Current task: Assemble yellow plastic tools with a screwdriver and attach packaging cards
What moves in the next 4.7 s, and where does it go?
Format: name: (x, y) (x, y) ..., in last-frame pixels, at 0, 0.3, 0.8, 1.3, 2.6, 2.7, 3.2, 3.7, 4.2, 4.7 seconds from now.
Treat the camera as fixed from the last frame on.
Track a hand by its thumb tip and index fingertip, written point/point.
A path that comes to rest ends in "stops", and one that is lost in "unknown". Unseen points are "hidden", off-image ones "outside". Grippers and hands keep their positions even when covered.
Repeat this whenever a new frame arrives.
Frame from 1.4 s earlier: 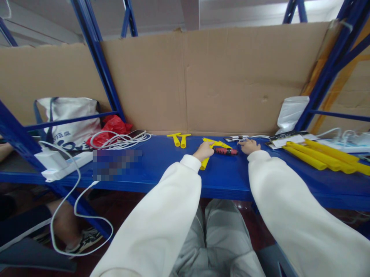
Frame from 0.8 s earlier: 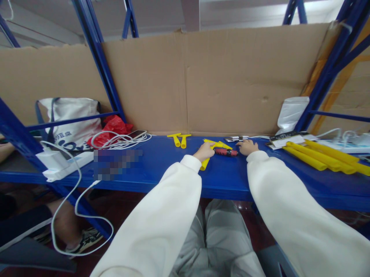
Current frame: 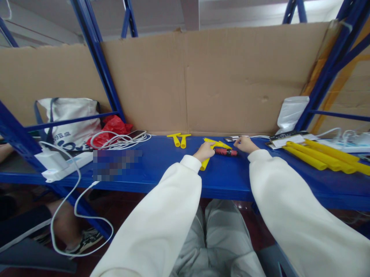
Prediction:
left hand: (213, 153)/(217, 142) (213, 152)/(218, 142) (215, 150)/(222, 140) (215, 150)/(222, 140) (213, 150)/(219, 139) (213, 150)/(220, 139) (212, 149)/(220, 137) (212, 149)/(212, 135) stops
right hand: (235, 145)/(233, 146) (224, 139)/(224, 141) (223, 140)/(223, 142) (223, 140)/(224, 141) (223, 138)/(224, 140) (223, 138)/(224, 140) (222, 135)/(225, 139) (245, 144)/(243, 140) (242, 146)/(239, 144) (244, 147)/(241, 148)

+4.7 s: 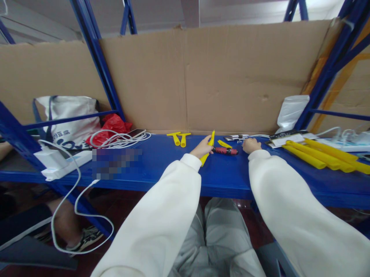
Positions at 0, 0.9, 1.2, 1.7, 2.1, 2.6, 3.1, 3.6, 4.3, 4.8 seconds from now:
red and black screwdriver: (224, 151) (224, 151) (224, 151) (221, 150) (221, 146) (239, 130) (238, 128) (238, 128) (239, 128) (235, 127)
left hand: (213, 148)/(212, 135) (222, 148)/(221, 136) (222, 147)/(221, 135) (211, 144)/(208, 135) (208, 142)/(205, 134) (211, 144)/(209, 138) (214, 146)/(213, 139) (215, 146)/(215, 139) (214, 146)/(214, 138) (212, 146)/(209, 138)
right hand: (243, 146)/(241, 147) (223, 137)/(223, 138) (221, 135)/(223, 132) (222, 151)/(227, 152) (223, 147)/(231, 149) (244, 117)/(249, 124) (251, 114)/(254, 123) (251, 115)/(254, 123) (250, 116)/(252, 122) (248, 114)/(247, 123)

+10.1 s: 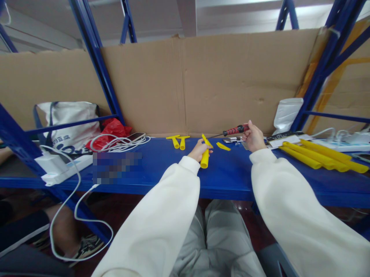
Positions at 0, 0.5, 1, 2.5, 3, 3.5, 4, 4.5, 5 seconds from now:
red and black screwdriver: (234, 131) (234, 130) (235, 136) (227, 152) stops
black and white packaging card: (234, 140) (234, 140) (234, 140) (234, 140) (231, 139) (230, 140) (232, 137) (232, 130) (216, 136)
right hand: (247, 117)/(244, 125) (246, 117)/(248, 128) (242, 121)/(248, 130) (241, 143)/(239, 139) (235, 143)/(232, 137) (229, 141)/(230, 140) (234, 136)/(232, 137) (232, 134)/(239, 128) (217, 140)/(223, 132)

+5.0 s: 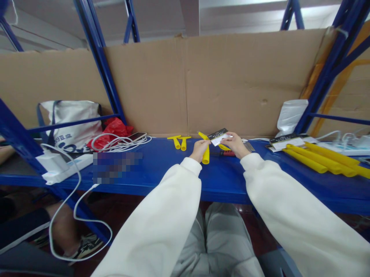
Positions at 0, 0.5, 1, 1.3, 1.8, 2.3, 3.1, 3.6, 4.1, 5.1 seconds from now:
yellow T-shaped plastic scraper: (206, 150) (205, 151) (205, 151) (205, 150) (205, 150) (206, 146) (199, 138) (208, 138) (221, 142) (228, 154)
black and white packaging card: (219, 137) (217, 138) (215, 139) (216, 139) (225, 133) (228, 129) (214, 135) (217, 133) stops
left hand: (211, 143)/(211, 142) (209, 140)/(208, 142) (208, 142)/(207, 142) (208, 142)/(206, 142) (209, 144)/(207, 141) (206, 139)/(204, 136) (198, 136)/(192, 133) (203, 136)/(199, 135) (206, 132)/(203, 134) (210, 134)/(212, 135)
right hand: (218, 141)/(225, 133) (217, 142)/(221, 136) (223, 141)/(224, 137) (227, 139)/(226, 139) (232, 131)/(234, 134) (237, 128)/(238, 129) (224, 133)/(225, 136) stops

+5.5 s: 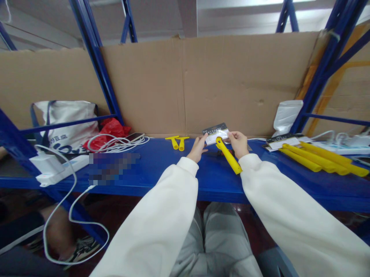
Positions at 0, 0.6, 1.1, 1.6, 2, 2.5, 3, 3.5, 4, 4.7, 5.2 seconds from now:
yellow T-shaped plastic scraper: (226, 153) (224, 154) (222, 150) (222, 150) (222, 149) (278, 132) (303, 143) (310, 149) stops
black and white packaging card: (216, 134) (212, 138) (207, 138) (207, 137) (208, 135) (270, 114) (290, 134) (288, 135) stops
yellow T-shaped plastic scraper: (182, 143) (182, 143) (182, 143) (182, 143) (182, 143) (182, 143) (182, 143) (182, 143) (183, 141) (198, 146) (200, 148)
left hand: (207, 132)/(205, 136) (208, 141)/(203, 136) (203, 142)/(200, 136) (203, 140)/(199, 135) (203, 140)/(198, 135) (202, 142)/(199, 137) (203, 143)/(200, 139) (204, 146)/(204, 142) (193, 150)/(191, 144) (200, 148)/(200, 144) (199, 151)/(203, 148)
right hand: (225, 130)/(228, 135) (222, 135)/(224, 137) (213, 150)/(215, 133) (215, 149)/(209, 142) (216, 147)/(208, 143) (271, 129)/(265, 124) (301, 143)/(290, 140) (262, 131)/(260, 131) (230, 145)/(226, 143) (231, 144)/(226, 144) (229, 147)/(227, 149)

